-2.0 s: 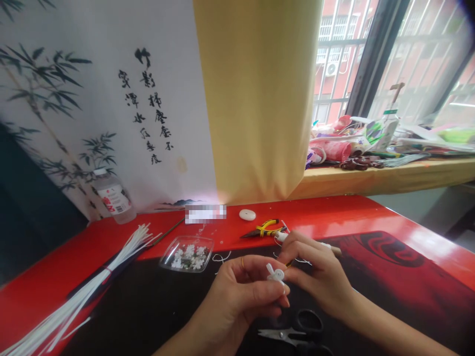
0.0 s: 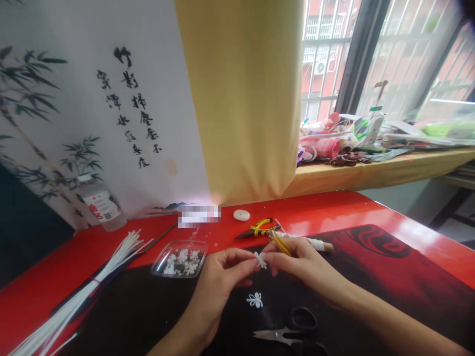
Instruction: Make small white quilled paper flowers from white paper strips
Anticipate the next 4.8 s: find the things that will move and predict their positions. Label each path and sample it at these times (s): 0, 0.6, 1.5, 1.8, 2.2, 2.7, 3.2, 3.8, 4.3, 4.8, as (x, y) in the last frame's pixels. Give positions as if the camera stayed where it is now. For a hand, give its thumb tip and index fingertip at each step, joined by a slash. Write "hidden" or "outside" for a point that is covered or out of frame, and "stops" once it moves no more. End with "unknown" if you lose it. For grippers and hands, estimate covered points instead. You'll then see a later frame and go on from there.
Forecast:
white coiled flower piece: (260, 260) (261, 262) (259, 258) (262, 259) (260, 256) (261, 258) (255, 257) (253, 258) (256, 256) (250, 254)
yellow-handled tweezers: (281, 243) (279, 250) (281, 241) (283, 240) (284, 237) (283, 240) (280, 236) (282, 247) (279, 251) (271, 245)
left hand: (260, 257)/(260, 259) (262, 262)/(259, 264) (256, 253)/(253, 254) (266, 266)/(262, 262) (259, 256)/(260, 258) (259, 257)/(259, 256) (263, 260)/(257, 254) (259, 260)/(256, 253) (264, 262)/(257, 256) (257, 253)/(251, 252)
right hand: (263, 257)/(268, 271) (259, 266)/(267, 276) (263, 256)/(265, 262) (263, 249)/(267, 261) (266, 254)/(264, 260) (265, 255)/(267, 263) (269, 244)/(271, 255) (269, 254)/(266, 256) (262, 259)/(269, 269) (272, 246)/(272, 257)

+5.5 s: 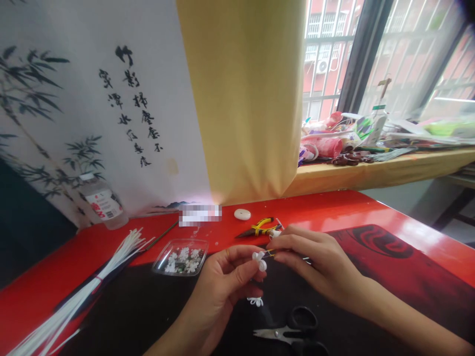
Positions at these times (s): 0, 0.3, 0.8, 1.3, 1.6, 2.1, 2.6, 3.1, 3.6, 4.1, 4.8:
white coiled flower piece: (260, 261) (261, 262) (257, 259) (259, 260) (254, 256) (257, 261) (258, 264) (260, 265) (262, 270) (265, 277) (265, 276)
yellow-handled tweezers: (273, 253) (273, 255) (273, 251) (271, 249) (273, 253) (273, 257) (274, 260) (274, 262) (275, 265) (281, 274) (285, 263)
left hand: (263, 260)/(262, 254) (265, 262)/(261, 256) (257, 257)/(264, 251) (263, 262)/(262, 255) (260, 259)/(253, 258) (260, 259)/(258, 262) (260, 262)/(262, 269) (261, 264)/(262, 270) (262, 265)/(264, 273) (269, 272)/(267, 281) (266, 272)/(266, 277)
right hand: (280, 254)/(272, 253) (277, 258)/(270, 258) (281, 255)/(272, 246) (283, 256)/(271, 241) (280, 254)/(269, 256) (280, 259)/(270, 261) (280, 260)/(269, 261) (281, 263)/(269, 264) (280, 267)/(272, 270) (283, 277)/(283, 290) (294, 260)/(281, 255)

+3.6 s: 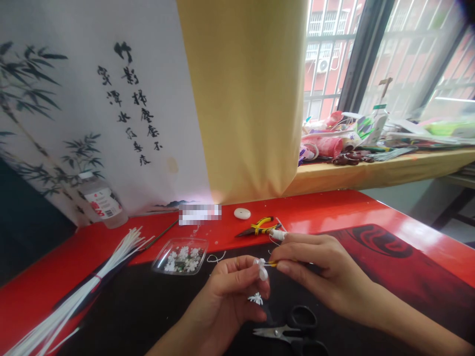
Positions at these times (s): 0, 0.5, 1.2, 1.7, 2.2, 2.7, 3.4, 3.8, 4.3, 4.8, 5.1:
white coiled flower piece: (262, 269) (265, 276) (265, 275) (265, 276) (267, 276) (270, 278) (279, 293) (272, 282) stops
yellow-handled tweezers: (275, 264) (281, 273) (285, 262) (279, 260) (277, 264) (279, 267) (290, 284) (280, 266) (279, 267) stops
left hand: (262, 264)/(264, 272) (269, 271)/(267, 280) (266, 272)/(265, 276) (266, 270)/(269, 282) (268, 272)/(270, 282) (275, 277)/(270, 282) (283, 290)/(275, 290) (276, 279)/(271, 286) (273, 277)/(273, 290) (269, 278)/(270, 293) (271, 278)/(273, 294)
right hand: (280, 266)/(271, 269) (283, 276)/(283, 289) (294, 259)/(282, 254) (290, 261)/(280, 254) (287, 265)/(279, 259) (283, 268)/(274, 268) (292, 287)/(284, 291) (285, 269)/(275, 259) (287, 267)/(277, 258) (291, 269)/(280, 262) (295, 277)/(283, 267)

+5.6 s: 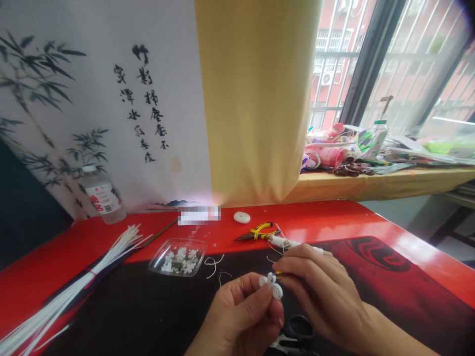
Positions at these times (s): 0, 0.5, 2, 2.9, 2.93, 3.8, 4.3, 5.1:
white coiled flower piece: (271, 285) (271, 285) (273, 288) (266, 277) (266, 276) (264, 278) (267, 280) (270, 283)
yellow-handled tweezers: (280, 273) (280, 275) (286, 254) (291, 259) (291, 259) (280, 281) (280, 282) (285, 288)
left hand: (273, 285)/(272, 299) (273, 284)/(274, 295) (280, 289)/(267, 292) (270, 271)/(266, 275) (268, 269)/(265, 275) (264, 270)/(276, 294) (267, 268)/(276, 296) (268, 269)/(275, 300)
right hand: (286, 275)/(276, 273) (288, 277)/(275, 271) (293, 257)/(281, 250) (291, 253)/(277, 265) (289, 255)/(277, 269) (284, 279)/(276, 309) (281, 277)/(282, 306) (281, 274)/(278, 311)

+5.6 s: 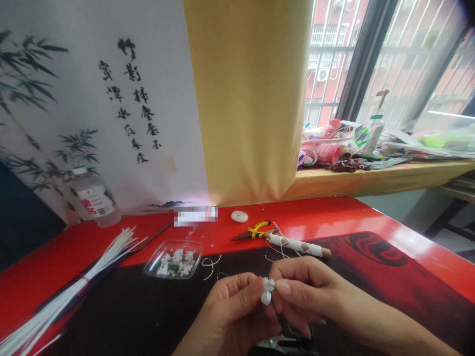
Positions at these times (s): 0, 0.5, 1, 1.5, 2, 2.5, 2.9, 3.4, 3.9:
white coiled flower piece: (267, 290) (268, 289) (267, 281) (267, 283) (270, 288) (269, 285) (266, 279) (255, 264) (264, 272)
yellow-handled tweezers: (281, 295) (281, 290) (281, 286) (287, 290) (284, 293) (284, 290) (284, 288) (292, 261) (290, 260)
left hand: (268, 274)/(273, 305) (270, 276)/(272, 304) (265, 273)/(264, 294) (267, 274)/(266, 294) (266, 278)/(265, 299) (265, 276)/(269, 304) (263, 270)/(271, 294) (258, 260)/(248, 265) (257, 259)/(259, 270)
right hand: (274, 285)/(278, 316) (275, 284)/(280, 309) (274, 275)/(278, 304) (276, 273)/(278, 301) (277, 283)/(282, 305) (275, 275)/(278, 303) (273, 269)/(274, 300) (274, 249)/(267, 257) (267, 271)/(268, 275)

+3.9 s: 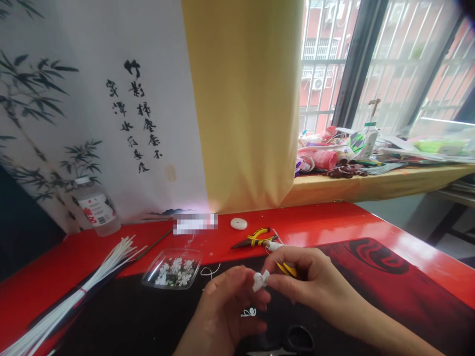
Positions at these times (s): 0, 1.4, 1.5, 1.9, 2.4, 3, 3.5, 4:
white coiled flower piece: (260, 281) (251, 275) (251, 277) (254, 283) (260, 293) (264, 304) (268, 314) (268, 313)
yellow-handled tweezers: (286, 268) (264, 273) (265, 277) (267, 285) (270, 291) (276, 306) (280, 315) (279, 316)
left hand: (253, 267)/(256, 278) (258, 273)/(256, 276) (258, 273)/(256, 279) (264, 281)/(259, 287) (268, 289)/(261, 296) (272, 302)/(265, 304) (276, 313)/(270, 314) (274, 310)/(266, 315)
right hand: (264, 279)/(265, 284) (273, 274)/(266, 278) (274, 276)/(265, 278) (275, 281)/(267, 287) (275, 293)/(274, 298) (279, 306)/(275, 317) (276, 305)/(274, 353) (277, 315)/(282, 348)

